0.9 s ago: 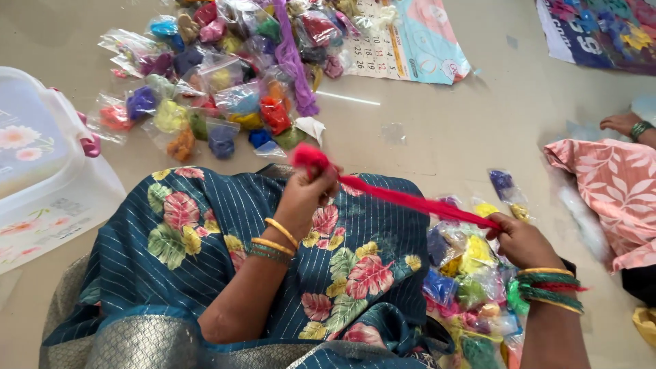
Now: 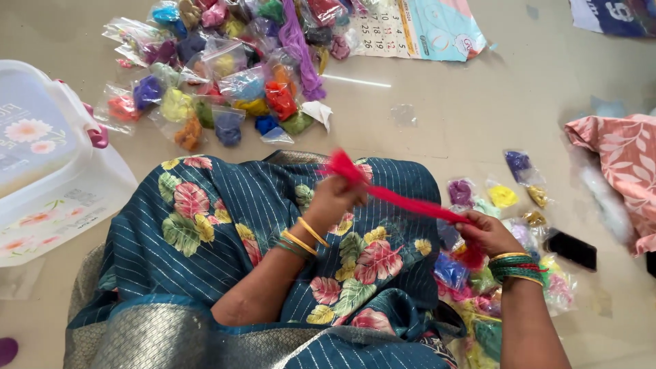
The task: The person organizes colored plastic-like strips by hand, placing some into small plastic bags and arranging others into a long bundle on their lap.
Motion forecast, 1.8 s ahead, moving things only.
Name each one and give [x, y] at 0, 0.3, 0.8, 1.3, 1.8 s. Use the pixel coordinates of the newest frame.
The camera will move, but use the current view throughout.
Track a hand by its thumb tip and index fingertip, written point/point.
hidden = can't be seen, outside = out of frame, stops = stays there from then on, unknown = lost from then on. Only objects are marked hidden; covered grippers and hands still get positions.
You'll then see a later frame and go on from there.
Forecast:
bright pink-red fabric strip: [402, 202] [374, 197] [374, 183] [368, 199] [409, 208]
left hand: [362, 188]/[366, 187] [336, 174]/[338, 171] [333, 166]/[338, 165] [355, 190]/[357, 185] [352, 188]/[355, 183]
right hand: [464, 229]/[455, 219] [477, 237]/[474, 221] [438, 212]/[424, 198] [401, 205]/[399, 171] [483, 228]/[470, 213]

